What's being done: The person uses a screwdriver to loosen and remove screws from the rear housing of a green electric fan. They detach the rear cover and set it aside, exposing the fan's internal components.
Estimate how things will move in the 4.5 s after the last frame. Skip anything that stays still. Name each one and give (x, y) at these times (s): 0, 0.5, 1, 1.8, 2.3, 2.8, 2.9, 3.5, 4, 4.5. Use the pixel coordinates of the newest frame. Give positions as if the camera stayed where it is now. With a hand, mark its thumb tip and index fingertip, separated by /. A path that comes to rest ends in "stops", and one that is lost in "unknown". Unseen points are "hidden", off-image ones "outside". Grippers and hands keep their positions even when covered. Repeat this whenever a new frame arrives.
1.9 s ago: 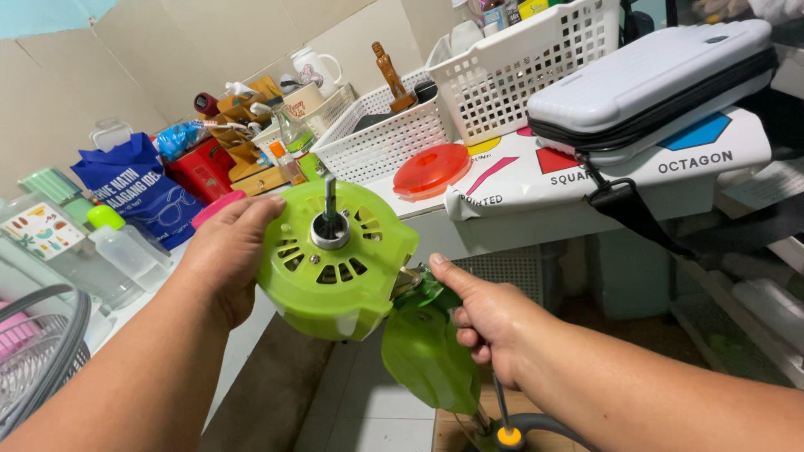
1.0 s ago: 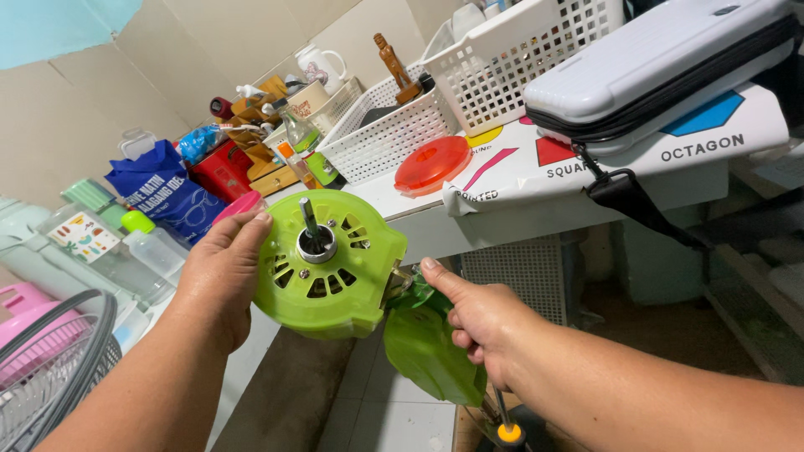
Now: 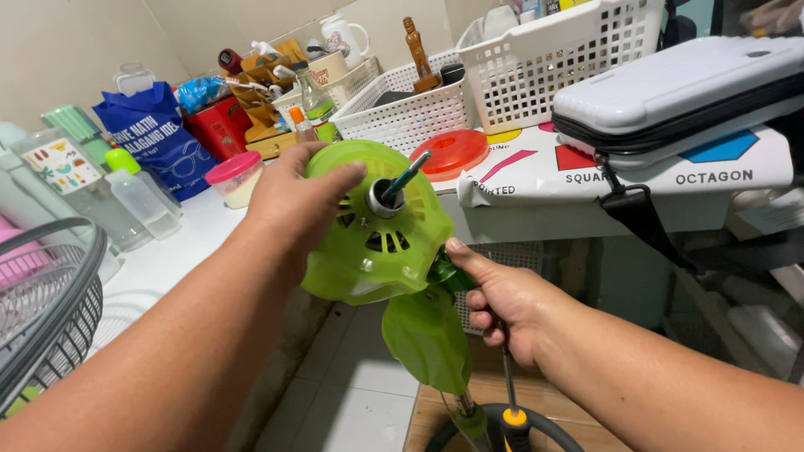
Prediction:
green electric stand fan: (371, 229) (344, 238) (344, 236) (332, 241) (328, 230) (355, 222) (358, 219) (358, 218) (364, 218) (364, 221)
black and yellow screwdriver: (514, 412) (501, 412) (494, 403) (483, 404) (475, 417) (469, 424) (469, 425) (475, 423) (479, 423) (481, 424)
left hand: (358, 171)/(336, 154) (266, 211)/(324, 241) (257, 231)/(317, 237) (245, 228)/(304, 213) (227, 221)/(290, 206) (269, 192)/(333, 197) (272, 196)/(336, 198) (267, 194)/(329, 193) (278, 189)/(344, 193) (274, 204)/(339, 202)
right hand: (453, 243)/(460, 280) (440, 246)/(459, 285) (445, 240)/(479, 278) (449, 240)/(479, 280) (446, 237)/(476, 280) (462, 239)/(486, 284) (463, 239)/(487, 286) (471, 233)/(488, 282) stops

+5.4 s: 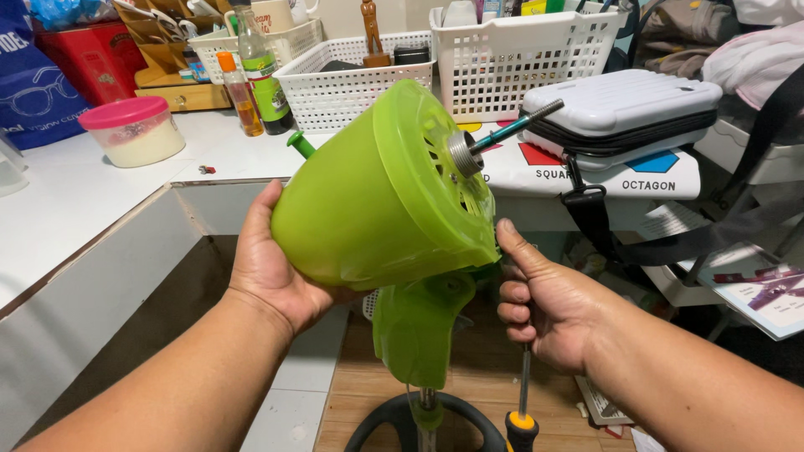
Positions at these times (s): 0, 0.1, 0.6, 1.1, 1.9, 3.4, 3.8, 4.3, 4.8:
green electric stand fan: (387, 198) (387, 198) (393, 197) (398, 198) (424, 198) (445, 192) (444, 197) (420, 211) (453, 204)
black and yellow screwdriver: (521, 417) (525, 418) (527, 416) (531, 419) (545, 422) (583, 292) (533, 293) (555, 291) (602, 294)
short metal bolt: hidden hidden hidden hidden hidden (548, 131) (490, 111) (498, 93) (553, 78)
left hand: (275, 177)/(352, 179) (273, 180)/(350, 181) (284, 162)/(362, 175) (350, 124)/(293, 121) (428, 147)/(371, 111) (448, 190)/(368, 114) (456, 215)/(365, 117) (509, 266)/(354, 285) (525, 261)/(392, 264)
right hand: (503, 222)/(519, 273) (502, 221)/(523, 273) (508, 221)/(520, 270) (498, 222)/(517, 270) (498, 258)/(494, 282) (572, 134)/(566, 165) (519, 93)/(508, 126) (498, 83)/(507, 122) (542, 74)/(557, 110)

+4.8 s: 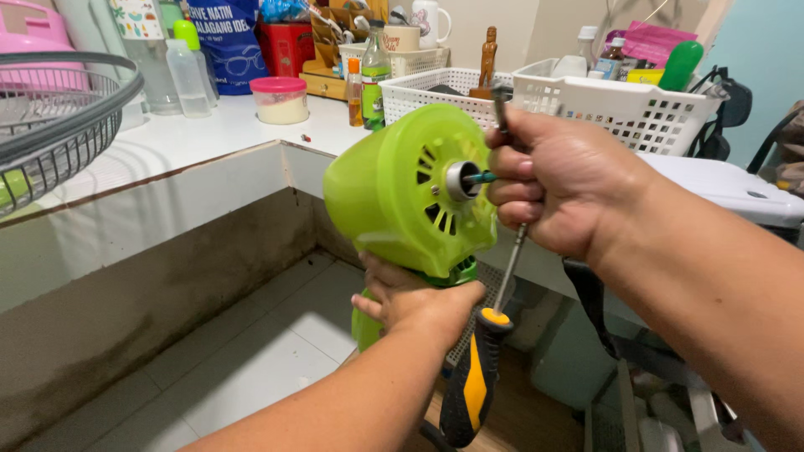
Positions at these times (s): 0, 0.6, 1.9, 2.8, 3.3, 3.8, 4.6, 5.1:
green electric stand fan: (412, 198) (409, 201) (432, 196) (427, 191) (429, 201) (420, 213) (415, 213) (426, 210)
black and yellow screwdriver: (495, 316) (521, 318) (496, 324) (469, 319) (493, 340) (485, 343) (480, 357) (500, 359)
short metal bolt: (501, 110) (500, 140) (443, 148) (442, 111) (436, 153) (424, 163) (432, 178) (427, 183)
left hand: (483, 282)/(368, 238) (484, 285)/(351, 254) (464, 294)/(454, 262) (462, 308)/(425, 244) (466, 317)/(461, 249) (442, 229)/(355, 167) (432, 234)/(370, 196) (429, 233)/(370, 200)
right hand: (497, 106)/(497, 138) (510, 121)/(504, 157) (472, 124)/(468, 159) (460, 102)/(458, 133) (463, 128)/(462, 166) (448, 134)/(445, 172) (453, 149)/(465, 204) (449, 151)/(472, 211)

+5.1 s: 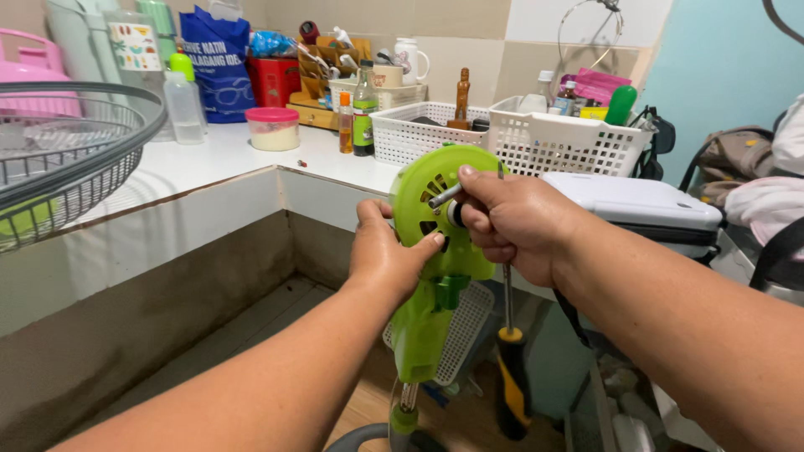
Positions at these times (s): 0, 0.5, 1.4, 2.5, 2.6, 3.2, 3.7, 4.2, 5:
green electric stand fan: (440, 220) (447, 226) (450, 219) (462, 216) (468, 224) (475, 223) (477, 222) (472, 223) (474, 216)
black and yellow screwdriver: (510, 334) (492, 347) (520, 350) (591, 320) (592, 331) (573, 340) (562, 336) (555, 338) (565, 349)
short metal bolt: (445, 196) (460, 179) (539, 212) (532, 210) (539, 219) (555, 239) (567, 249) (570, 245) (554, 238)
left hand: (439, 241)/(387, 214) (445, 235)/(464, 163) (424, 227)/(461, 169) (445, 208)/(408, 162) (450, 225)/(415, 165) (488, 279)/(413, 210) (498, 298)/(424, 215) (502, 307)/(408, 224) (490, 298)/(406, 212)
right hand: (461, 171)/(483, 217) (477, 164)/(466, 190) (550, 195)/(539, 212) (500, 204)/(508, 234) (503, 208)/(514, 247) (527, 231)/(526, 252) (536, 232)/(530, 256) (527, 236)/(533, 258) (519, 230)/(521, 233)

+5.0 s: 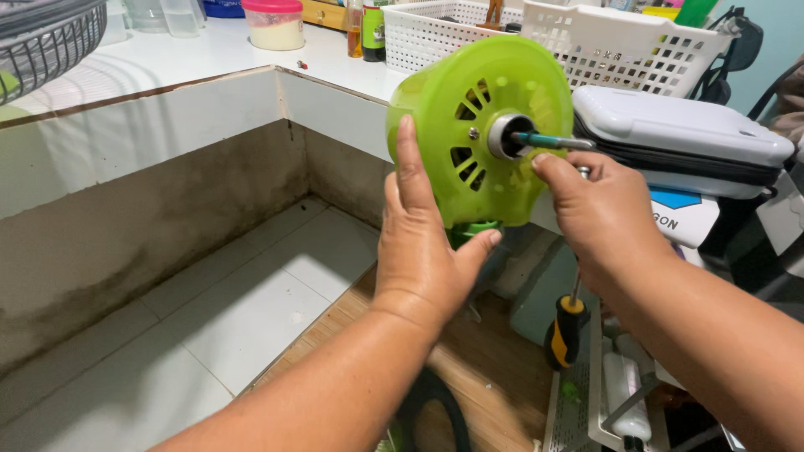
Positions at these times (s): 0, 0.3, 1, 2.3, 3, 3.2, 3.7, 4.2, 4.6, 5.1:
green electric stand fan: (484, 138) (481, 142) (499, 160) (495, 161) (474, 159) (487, 154) (487, 143) (502, 143) (508, 140) (497, 139)
black and yellow screwdriver: (572, 304) (567, 305) (477, 374) (563, 330) (623, 298) (633, 299) (617, 287) (611, 296) (595, 280) (586, 277)
short metal bolt: (583, 172) (580, 174) (534, 269) hidden hidden hidden hidden hidden hidden hidden
left hand: (492, 239)/(394, 125) (498, 170)/(414, 44) (520, 114)/(520, 33) (517, 107)/(509, 12) (458, 190)/(389, 127) (491, 210)/(409, 168) (513, 235)/(430, 206) (512, 241)/(427, 202) (516, 241)/(434, 197) (522, 236)/(435, 208)
right hand: (539, 160)/(541, 164) (536, 165)/(533, 167) (544, 250)/(530, 241) (562, 171)/(543, 191) (519, 168)/(515, 212) (529, 164)/(534, 216) (535, 157)/(542, 200) (551, 169)/(563, 207) (553, 168)/(571, 203) (556, 170)/(568, 201)

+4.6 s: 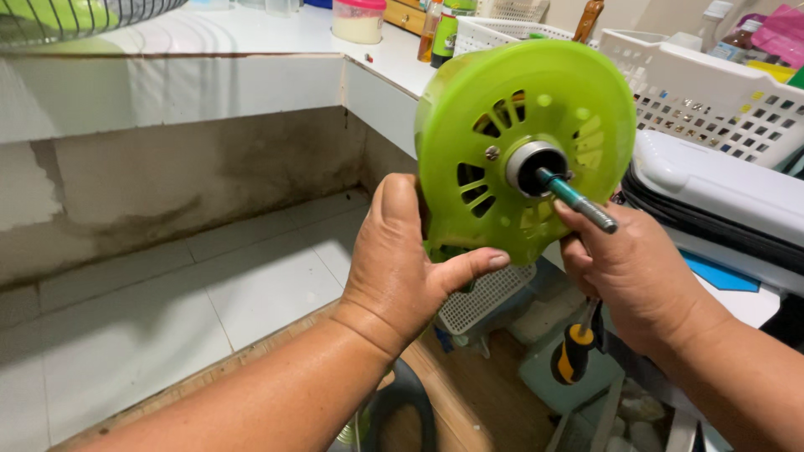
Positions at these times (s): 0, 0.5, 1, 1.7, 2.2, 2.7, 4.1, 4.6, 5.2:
green electric stand fan: (521, 157) (511, 155) (490, 150) (501, 149) (506, 154) (531, 155) (558, 154) stops
black and yellow screwdriver: (582, 334) (574, 329) (616, 317) (546, 225) (567, 219) (558, 244) (625, 23) (623, 31) (616, 26)
left hand: (501, 264)/(428, 196) (508, 260)/(425, 207) (491, 241)/(410, 204) (500, 230)/(427, 190) (520, 238)/(430, 185) (530, 271)/(445, 169) (545, 276)/(434, 153) (545, 270)/(434, 158) (555, 266)/(451, 163)
right hand: (566, 201)/(578, 243) (571, 204)/(577, 242) (598, 163)/(563, 191) (490, 25)/(484, 57) (497, 28)/(500, 44) (537, 17)/(539, 29) (557, 39)/(544, 71) (562, 34)/(551, 63) (553, 31)/(544, 57)

